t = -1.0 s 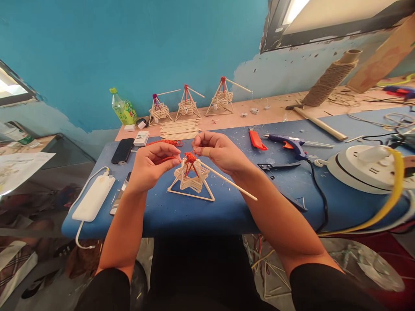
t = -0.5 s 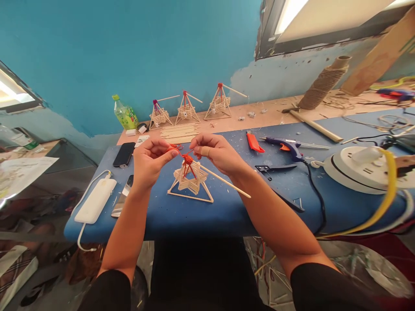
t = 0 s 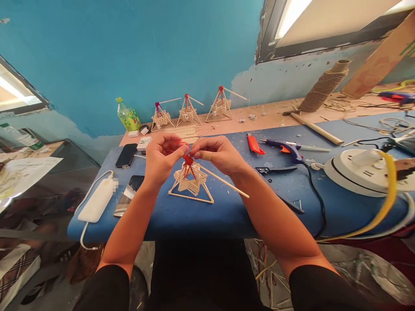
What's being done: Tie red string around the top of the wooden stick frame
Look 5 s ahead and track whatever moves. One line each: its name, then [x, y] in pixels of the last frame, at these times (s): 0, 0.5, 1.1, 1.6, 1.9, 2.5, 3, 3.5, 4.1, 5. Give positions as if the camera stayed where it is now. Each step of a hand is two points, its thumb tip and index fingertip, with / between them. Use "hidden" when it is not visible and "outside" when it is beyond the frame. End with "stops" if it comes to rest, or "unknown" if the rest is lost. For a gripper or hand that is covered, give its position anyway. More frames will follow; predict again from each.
left hand: [189, 149]/[179, 142] [190, 138]/[183, 136] [187, 153]/[181, 141] [184, 155]/[179, 143] [185, 155]/[180, 146] [188, 158]/[184, 144] [182, 160]/[183, 149] [186, 159]/[184, 148] [181, 167]/[181, 153] [191, 157]/[188, 158]
right hand: [191, 157]/[191, 154] [188, 155]/[188, 151] [186, 152]/[188, 151] [188, 152]/[186, 155] [186, 156]/[189, 160] [184, 154]/[190, 159] [185, 154]/[190, 159] [186, 156]/[189, 159] [193, 152]/[193, 154] [182, 144]/[193, 140]

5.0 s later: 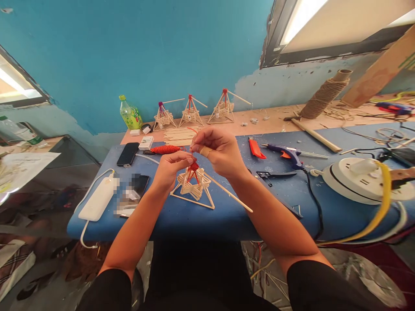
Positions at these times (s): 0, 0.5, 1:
right hand: [189, 148]/[199, 143] [185, 147]/[204, 134] [186, 146]/[205, 136]

